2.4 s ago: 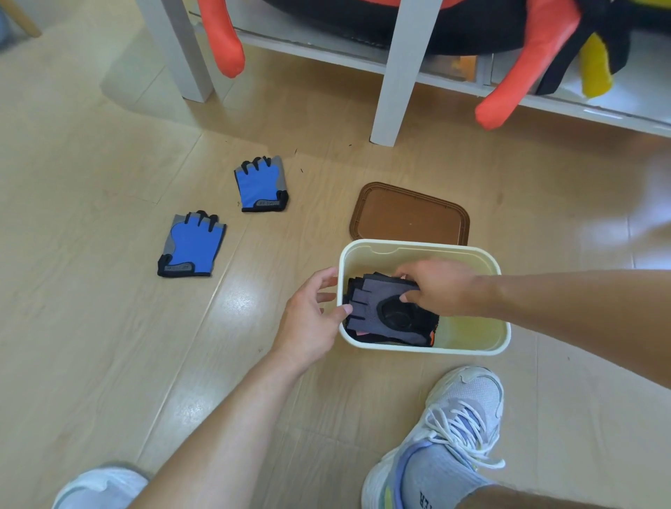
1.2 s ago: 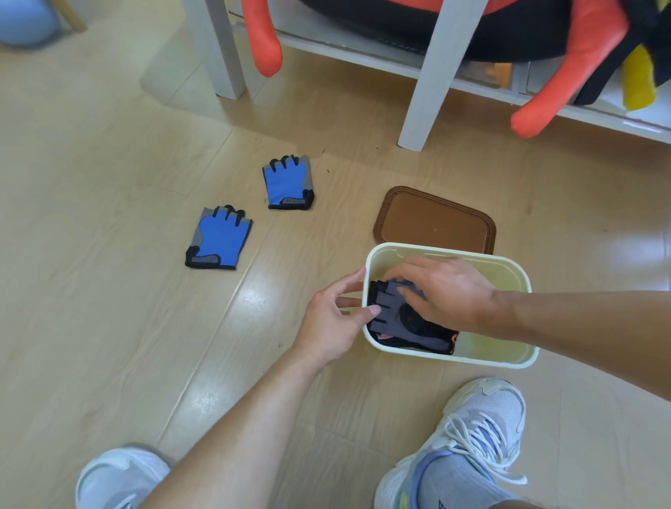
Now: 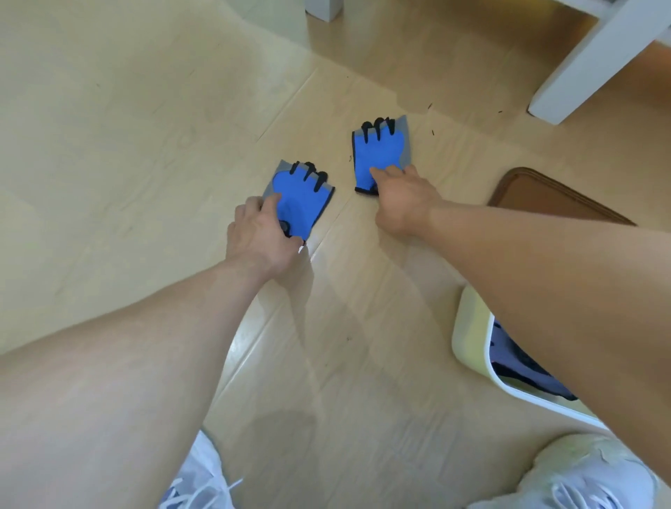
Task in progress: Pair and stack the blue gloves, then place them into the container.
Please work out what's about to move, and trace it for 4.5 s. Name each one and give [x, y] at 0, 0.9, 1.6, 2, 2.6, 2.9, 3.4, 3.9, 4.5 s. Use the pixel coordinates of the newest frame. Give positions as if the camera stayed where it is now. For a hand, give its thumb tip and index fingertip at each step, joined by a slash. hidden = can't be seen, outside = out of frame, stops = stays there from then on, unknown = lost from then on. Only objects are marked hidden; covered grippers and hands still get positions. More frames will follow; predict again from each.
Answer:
blue fingerless glove: [381, 153] [566, 151] [524, 273] [521, 295] [530, 301] [541, 316] [536, 302] [574, 330] [549, 348]
blue fingerless glove: [298, 202] [412, 248] [488, 274] [493, 299] hidden hidden hidden hidden hidden
cream plastic container: [514, 357] [514, 357] [514, 357] [514, 357] [514, 357] [514, 357] [514, 357] [514, 357] [562, 335]
left hand: [300, 238]/[278, 199] [391, 246]/[398, 233] [486, 278]/[491, 250] [514, 285]/[510, 262] [517, 278]/[524, 260] [508, 267]/[532, 262] [509, 274]/[506, 262] [511, 285]/[493, 258] [545, 367]/[510, 270]
right hand: [390, 209]/[378, 175] [591, 125]/[581, 136] [548, 279]/[579, 236] [553, 264]/[555, 274] [544, 266]/[525, 259] [550, 273]/[520, 263] [547, 267]/[535, 251] [569, 311]/[543, 299] [540, 327]/[540, 322]

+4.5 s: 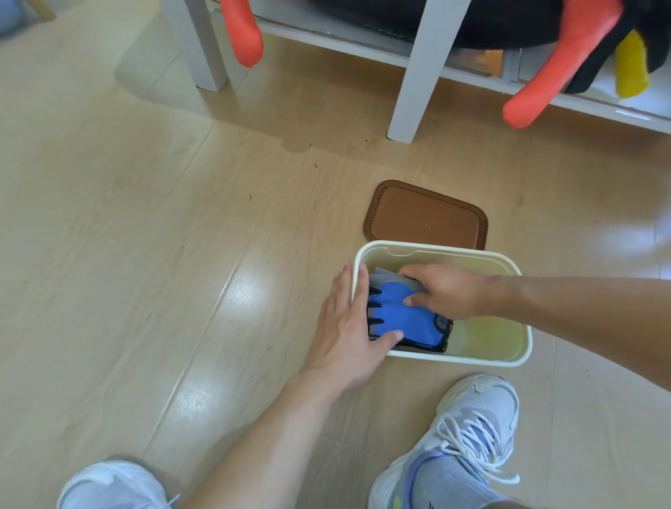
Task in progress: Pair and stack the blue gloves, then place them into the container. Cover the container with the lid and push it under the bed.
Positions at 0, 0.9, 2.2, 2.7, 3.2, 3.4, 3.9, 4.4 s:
blue fingerless glove: [405, 312] [363, 296] [363, 306] [343, 287] [343, 287] [343, 287] [343, 287] hidden
cream plastic container: [442, 303] [396, 288] [395, 288] [370, 285] [369, 277] [366, 274] [366, 284] [357, 319]
brown container lid: [426, 218] [426, 218] [426, 218] [426, 218] [437, 229] [431, 198] [358, 177] [367, 270]
left hand: [400, 326]/[362, 260] [342, 308]/[316, 246] [331, 301]/[315, 244] [275, 277]/[288, 224] [274, 281]/[279, 227] [277, 287]/[275, 227] [279, 240]/[275, 226] [291, 259]/[282, 237]
right hand: [402, 299]/[401, 295] [373, 285]/[359, 262] [356, 292]/[336, 279] [443, 262]/[436, 259] [458, 281]/[450, 279] [458, 232]/[459, 228] [405, 139]/[410, 136] [394, 225]/[391, 223]

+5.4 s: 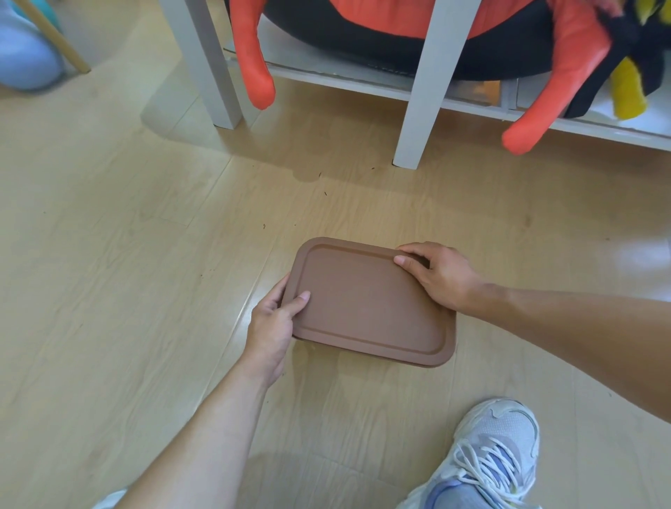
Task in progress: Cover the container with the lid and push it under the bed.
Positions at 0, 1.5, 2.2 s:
left hand: [307, 298]/[301, 274] [292, 266]/[294, 282] [291, 266]/[292, 280]
right hand: [400, 254]/[392, 255] [431, 234]/[441, 265] [449, 272]/[451, 297]

